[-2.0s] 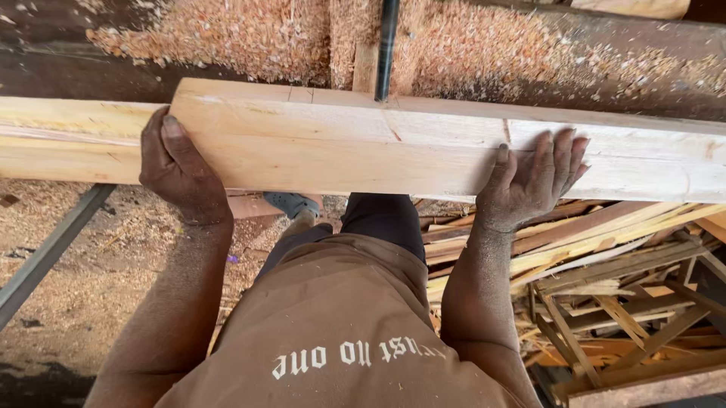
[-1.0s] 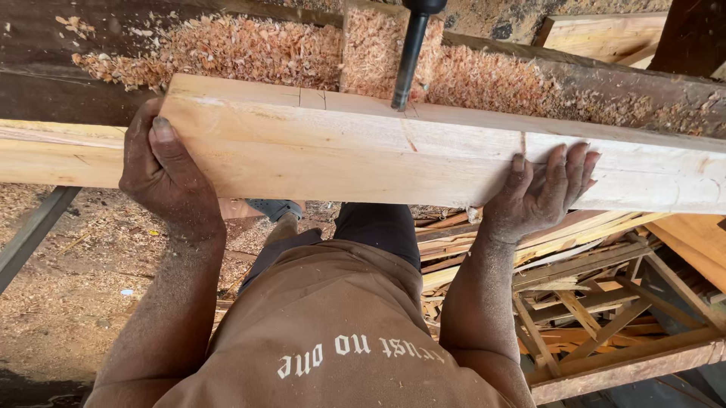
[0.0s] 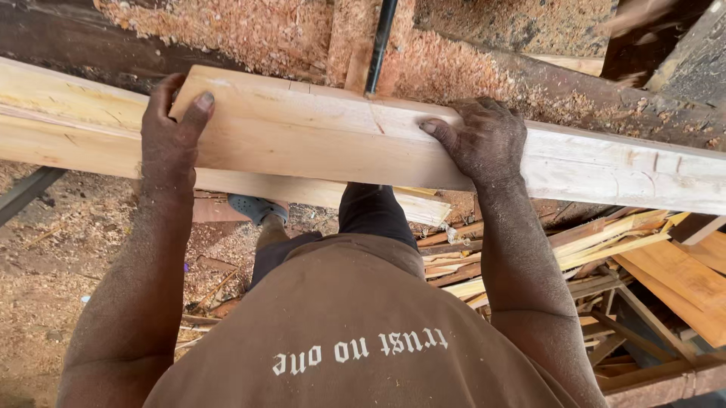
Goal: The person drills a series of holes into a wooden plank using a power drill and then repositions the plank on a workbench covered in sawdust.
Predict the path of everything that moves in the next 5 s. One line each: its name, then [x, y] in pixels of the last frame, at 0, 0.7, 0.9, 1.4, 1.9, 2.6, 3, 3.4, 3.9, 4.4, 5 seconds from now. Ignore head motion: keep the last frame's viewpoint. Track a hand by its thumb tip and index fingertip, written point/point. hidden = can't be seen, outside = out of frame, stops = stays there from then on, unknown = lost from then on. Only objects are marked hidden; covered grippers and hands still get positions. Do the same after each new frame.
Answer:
pale wooden plank with pencil marks: [431, 145] [417, 152] [415, 150] [410, 142] [415, 141] [413, 146] [415, 145] [411, 127] [412, 125] [412, 121] [423, 145]
left hand: [209, 97]/[190, 76] [234, 121]/[219, 108] [234, 119]/[219, 108] [235, 119]/[220, 109] [232, 112]/[221, 100] [228, 103]/[222, 92] [199, 127]/[174, 105] [196, 120]/[180, 100] [193, 115]/[174, 96] [182, 110]/[167, 91] [207, 106]/[199, 89]
right hand: [421, 128]/[460, 119] [440, 140]/[468, 128] [442, 136]/[468, 127] [447, 137]/[472, 123] [420, 133]/[456, 131] [413, 124]/[446, 116] [416, 122]/[454, 116] [420, 114]/[452, 108] [418, 109]/[451, 104] [415, 109]/[450, 107] [414, 118]/[451, 109]

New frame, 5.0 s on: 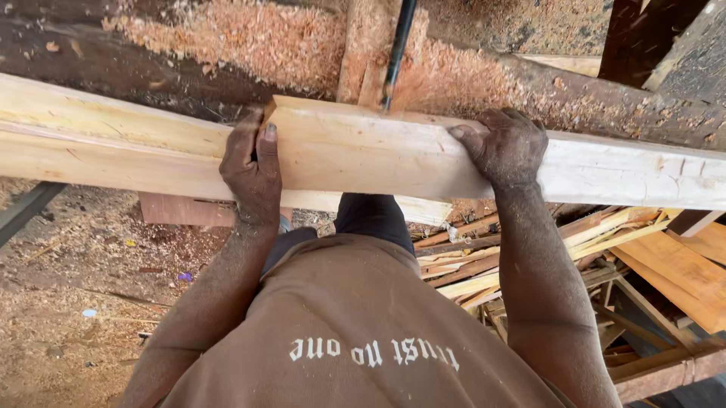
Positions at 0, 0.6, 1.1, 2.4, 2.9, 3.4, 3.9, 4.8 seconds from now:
pale wooden plank with pencil marks: [467, 159] [462, 142] [467, 153] [421, 152] [414, 153] [416, 150] [427, 145] [439, 142]
left hand: [265, 124]/[255, 107] [237, 113]/[214, 94] [272, 110]/[254, 87] [246, 117]/[237, 108] [238, 112]/[229, 102] [242, 107]/[231, 96] [252, 99]/[242, 90] [261, 85]/[252, 74]
right hand: [453, 131]/[484, 121] [464, 123]/[490, 120] [456, 124]/[483, 119] [428, 148]/[453, 130] [425, 156]/[450, 132] [431, 153]/[455, 130] [434, 145]/[460, 127] [440, 130]/[465, 117]

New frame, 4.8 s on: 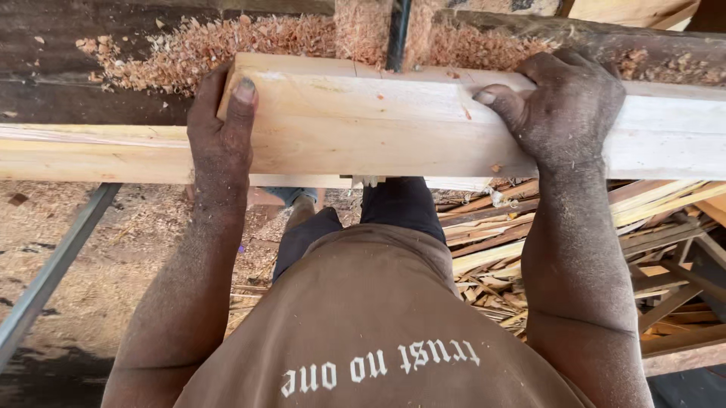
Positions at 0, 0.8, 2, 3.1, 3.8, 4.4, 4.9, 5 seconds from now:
pale wooden plank with pencil marks: [485, 126] [493, 116] [464, 110] [473, 109] [473, 111] [475, 105] [460, 108] [461, 104]
left hand: [245, 86]/[242, 62] [251, 100]/[247, 85] [224, 97]/[219, 79] [219, 65]/[219, 49] [231, 96]/[226, 79] [230, 97]/[229, 80] [207, 89]/[206, 69] [206, 87]/[203, 67]
right hand: [489, 104]/[528, 74] [482, 99]/[535, 77] [509, 79]/[521, 87] [514, 67]/[532, 73] [472, 95]/[516, 74] [514, 45]/[521, 64] [513, 63]/[520, 68] [515, 66]/[522, 71]

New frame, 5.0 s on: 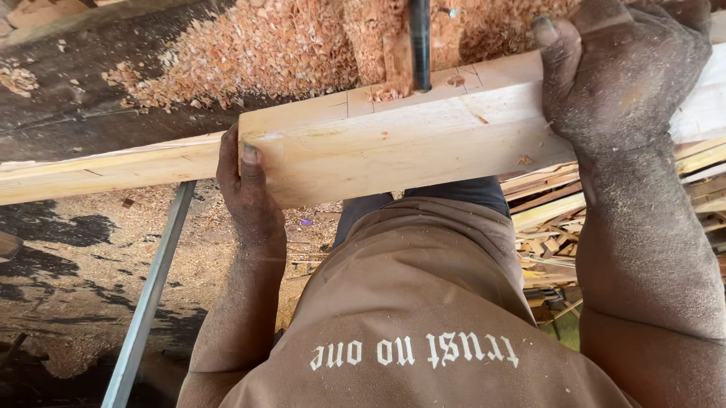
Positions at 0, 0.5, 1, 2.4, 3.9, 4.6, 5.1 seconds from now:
pale wooden plank with pencil marks: [499, 118] [504, 119] [512, 118] [542, 111] [509, 120] [509, 113] [509, 101]
left hand: [250, 149]/[248, 120] [251, 143]/[245, 112] [251, 134]/[248, 104] [259, 123]/[258, 95] [249, 148]/[254, 123] [238, 147]/[230, 122] [233, 125]/[235, 99]
right hand: [566, 60]/[580, 56] [571, 51]/[582, 51] [579, 44]/[591, 43] [565, 20]/[593, 39] [560, 41]/[567, 63] [586, 34]/[592, 48] [596, 23]/[595, 26]

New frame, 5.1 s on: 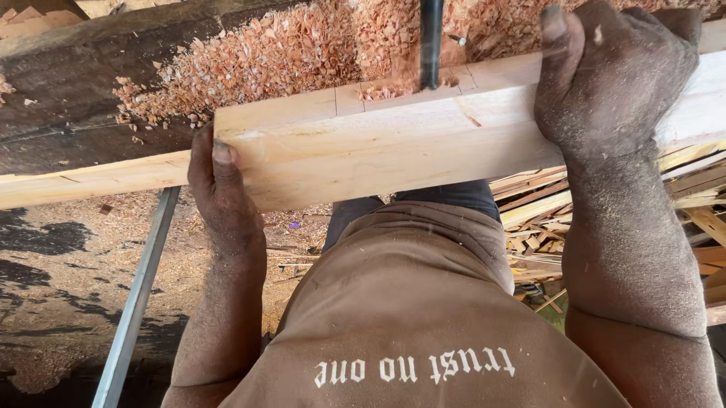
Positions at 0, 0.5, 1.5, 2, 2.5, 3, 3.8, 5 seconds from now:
pale wooden plank with pencil marks: [490, 121] [500, 118] [494, 94] [493, 93] [494, 97] [488, 93] [503, 89] [537, 89]
left hand: [220, 146]/[221, 115] [215, 127]/[216, 96] [209, 104]/[244, 117] [170, 86]/[209, 121] [189, 89]/[225, 113] [176, 84]/[218, 114] [224, 110]/[212, 73] [239, 90]/[255, 91]
right hand: [571, 48]/[571, 48] [587, 19]/[594, 48] [542, 65]/[601, 21] [553, 61]/[600, 15] [536, 50]/[593, 5] [539, 52]/[591, 12] [537, 44]/outside [513, 85]/[594, 17]

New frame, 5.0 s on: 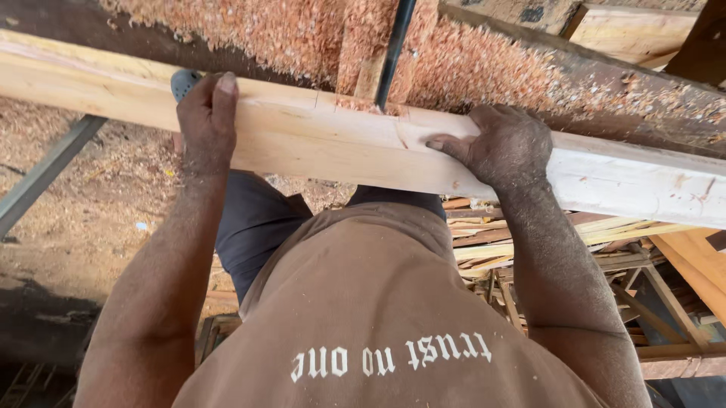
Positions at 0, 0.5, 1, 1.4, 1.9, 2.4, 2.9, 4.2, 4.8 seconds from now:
pale wooden plank with pencil marks: [440, 154] [446, 132] [443, 147] [437, 141] [439, 160] [442, 148] [447, 157] [444, 161] [448, 147]
left hand: [225, 81]/[233, 89] [199, 22]/[209, 52] [194, 33]/[207, 70] [228, 55]/[226, 40] [254, 109]/[239, 79] [256, 100]/[239, 70] [260, 106]/[241, 73] [265, 118]/[242, 84] [263, 86]/[239, 54]
right hand: [427, 147]/[476, 124] [440, 111]/[489, 88] [433, 125]/[478, 113] [435, 129]/[477, 100] [434, 145]/[482, 119] [442, 137]/[486, 118] [444, 144]/[485, 122] [446, 153]/[489, 133] [458, 133]/[497, 112]

